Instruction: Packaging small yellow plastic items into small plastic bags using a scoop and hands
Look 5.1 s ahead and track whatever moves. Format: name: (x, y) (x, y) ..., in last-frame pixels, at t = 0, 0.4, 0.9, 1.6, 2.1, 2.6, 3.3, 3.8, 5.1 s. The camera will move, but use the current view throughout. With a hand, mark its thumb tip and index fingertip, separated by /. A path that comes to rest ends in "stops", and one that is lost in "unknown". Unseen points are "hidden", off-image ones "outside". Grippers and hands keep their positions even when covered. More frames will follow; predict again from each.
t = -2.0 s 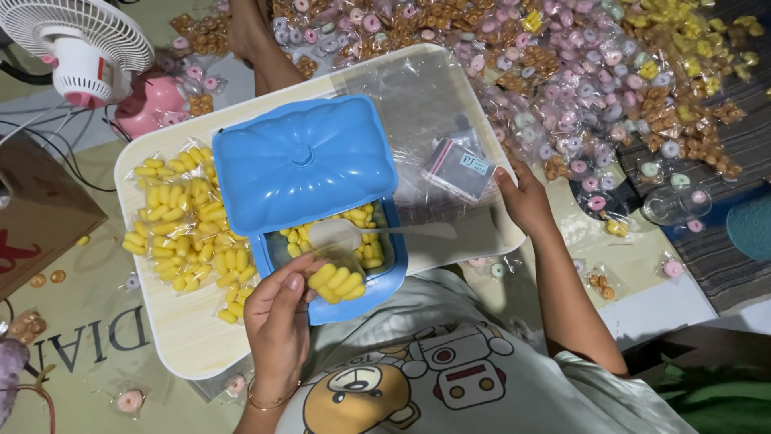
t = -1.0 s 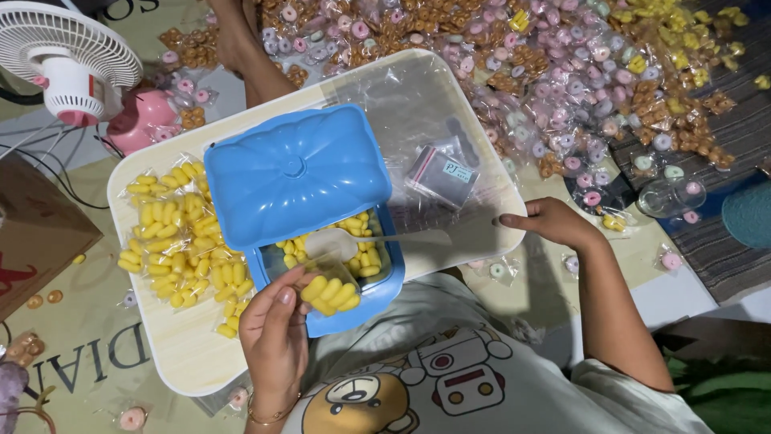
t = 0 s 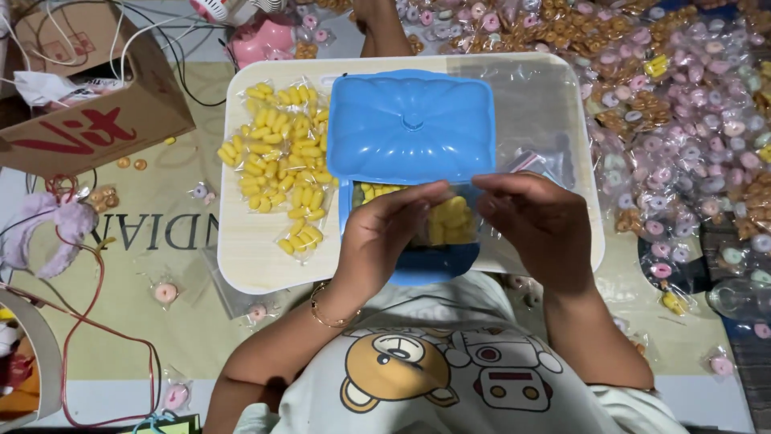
small clear bag of yellow pieces: (451, 218) (455, 217) (452, 219) (447, 236) (455, 227) (447, 216) (457, 201) (455, 193) (464, 196)
left hand: (433, 207)/(443, 183) (438, 204)/(448, 179) (425, 188)/(444, 177) (428, 205)/(451, 207) (421, 212)/(453, 195) (449, 226)/(452, 187) (458, 232)/(452, 178) (459, 217)/(447, 169) (448, 165)/(465, 155)
right hand: (481, 207)/(480, 182) (484, 205)/(486, 178) (480, 202)/(482, 194) (490, 243)/(473, 235) (485, 239)/(486, 203) (488, 223)/(490, 217) (496, 211)/(485, 212) (508, 238)/(507, 225) (500, 209)/(501, 208)

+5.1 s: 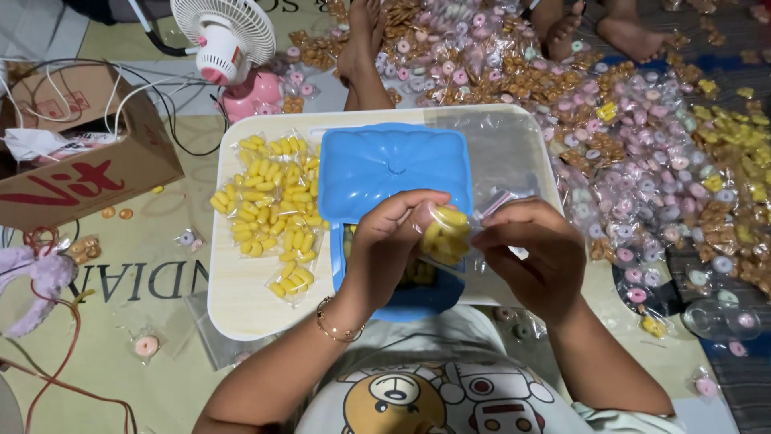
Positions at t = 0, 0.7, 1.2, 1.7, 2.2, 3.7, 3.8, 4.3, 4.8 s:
small clear bag of yellow pieces: (445, 234) (447, 237) (443, 231) (453, 234) (453, 240) (517, 204) (566, 175) (669, 72) (560, 349)
left hand: (428, 207)/(442, 197) (421, 209)/(443, 203) (439, 242)/(435, 208) (437, 235)/(442, 214) (427, 229)/(442, 215) (318, 368)/(333, 347) (322, 366)/(335, 346) (326, 371)/(335, 345) (330, 370)/(336, 342)
right hand: (478, 244)/(478, 243) (484, 260)/(491, 246) (474, 240)/(489, 208) (493, 226)/(486, 230) (485, 226)/(486, 220) (529, 215)/(523, 195) (569, 185)/(567, 173) (623, 139)/(628, 104) (558, 352)/(537, 339)

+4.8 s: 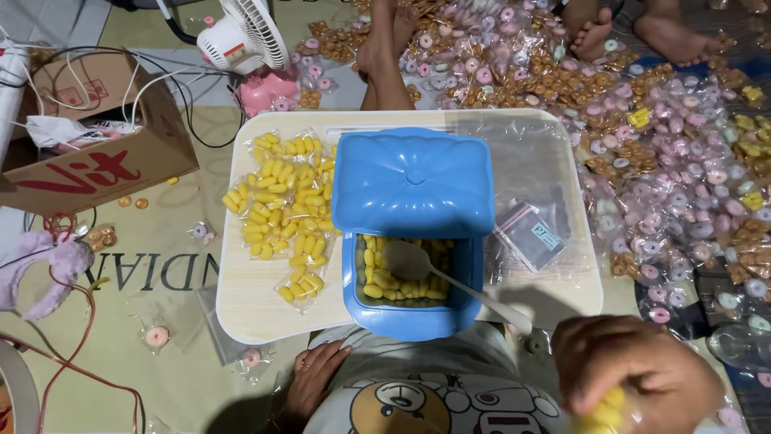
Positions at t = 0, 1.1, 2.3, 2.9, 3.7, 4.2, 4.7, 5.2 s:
small clear bag of yellow pieces: (602, 412) (397, 350) hidden hidden hidden hidden hidden hidden
small clear plastic bag: hidden hidden hidden hidden (452, 287) (443, 289) (344, 252) (442, 300)
left hand: (340, 379)/(348, 350) (387, 358)/(398, 318) (268, 251)/(253, 228) (292, 254)/(283, 235) (417, 286)/(422, 273) (433, 305)/(433, 261) (350, 268)/(363, 270) (447, 331)/(430, 324)
right hand: (600, 415)/(574, 396) (443, 392)/(417, 376) (506, 248)/(499, 239) (497, 237)/(494, 226) (497, 290)/(457, 261) (466, 283)/(471, 261) (540, 301)/(534, 271) (475, 321)/(477, 253)

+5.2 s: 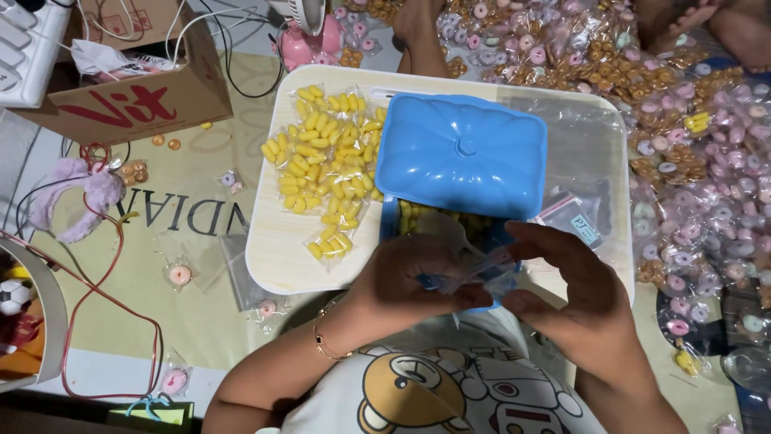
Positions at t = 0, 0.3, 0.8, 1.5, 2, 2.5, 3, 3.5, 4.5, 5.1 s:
small clear plastic bag: (479, 271) (487, 269) (349, 200) (416, 229) (408, 225) (404, 202) (404, 204) (412, 216) (428, 225) (449, 204)
white plastic spoon: (446, 233) (446, 233) (486, 258) (488, 265) (502, 234) (507, 235) (525, 219) (502, 212) (622, 203) (600, 263)
left hand: (483, 301)/(464, 293) (473, 281)/(484, 257) (362, 221)/(344, 212) (416, 248)/(405, 226) (406, 242)/(398, 223) (382, 221)/(369, 212) (387, 219)/(384, 191) (406, 231)/(391, 196) (433, 243)/(413, 190) (446, 214)/(452, 190)
right hand: (509, 297)/(520, 229) (529, 274)/(552, 229) (525, 309)/(535, 262) (520, 290)/(492, 287) (533, 268)/(520, 258) (536, 267)/(521, 260) (557, 221)/(548, 241) (524, 195)/(509, 214) (758, 171)/(710, 192) (711, 369)/(658, 323)

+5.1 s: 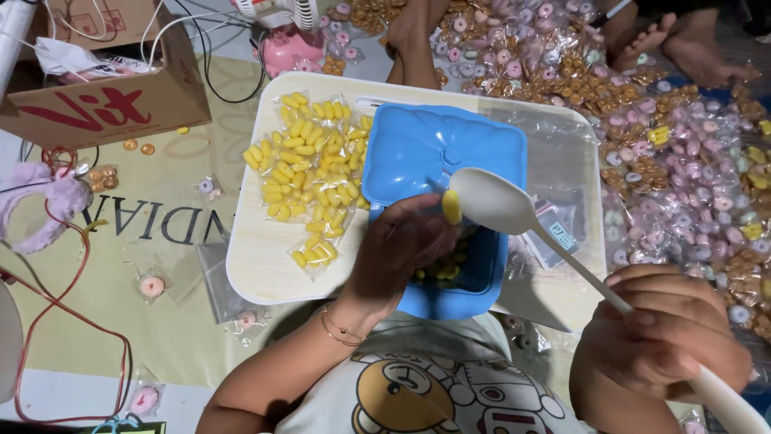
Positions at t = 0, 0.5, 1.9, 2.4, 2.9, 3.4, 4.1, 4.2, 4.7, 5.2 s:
small clear plastic bag: (436, 215) (433, 217) (412, 217) (394, 201) (388, 195) (398, 178) (427, 201) (426, 198) (405, 204) (396, 200)
white plastic spoon: (584, 272) (593, 249) (596, 249) (487, 266) (475, 248) (542, 229) (598, 215) (592, 214) (597, 232) (473, 264)
left hand: (434, 225)/(439, 201) (437, 232)/(439, 202) (400, 236)/(408, 212) (361, 218)/(378, 200) (357, 213)/(371, 198) (373, 203)/(384, 181) (415, 217)/(426, 197) (415, 217)/(424, 201) (406, 223)/(408, 199) (379, 207)/(387, 196)
right hand: (686, 370)/(636, 328) (743, 303)/(685, 284) (733, 308)/(686, 291) (522, 295)/(515, 283) (513, 237)/(496, 248) (611, 214)/(604, 218) (683, 233)/(668, 229) (681, 233)/(663, 229) (702, 259)/(676, 250) (495, 278)/(487, 278)

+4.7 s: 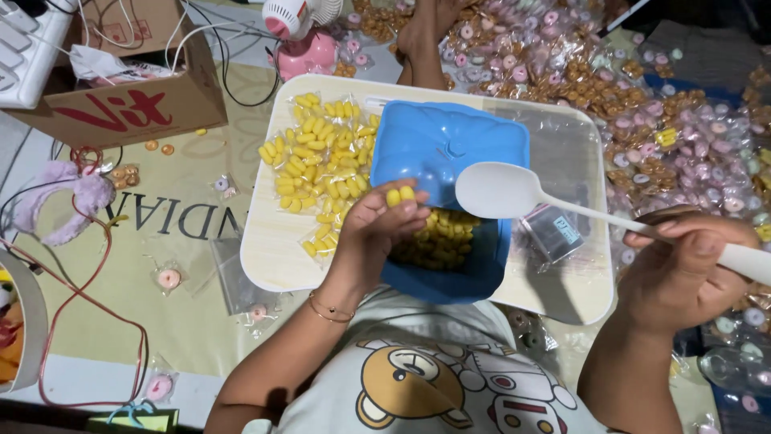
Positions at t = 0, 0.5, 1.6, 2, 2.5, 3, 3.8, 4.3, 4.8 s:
small clear plastic bag: (412, 190) (404, 187) (413, 191) (411, 184) (415, 188) (423, 188) (429, 196) (434, 198) (434, 202)
white plastic spoon: (596, 215) (477, 247) (512, 225) (498, 232) (496, 229) (603, 208) (597, 220) (588, 219) (607, 225)
left hand: (413, 207)/(415, 186) (387, 193)/(395, 185) (396, 200)/(402, 191) (395, 198)/(399, 185) (397, 198)/(400, 185) (412, 193)/(419, 176) (446, 213)/(445, 184) (438, 207)/(449, 203) (429, 205)/(437, 184)
right hand: (697, 237)/(673, 230) (498, 260)/(491, 261) (565, 207)/(548, 219) (544, 217)/(526, 230) (545, 205)/(524, 219) (710, 186)/(691, 205) (703, 239)/(665, 244) (687, 242)/(651, 244) (739, 270)/(683, 261)

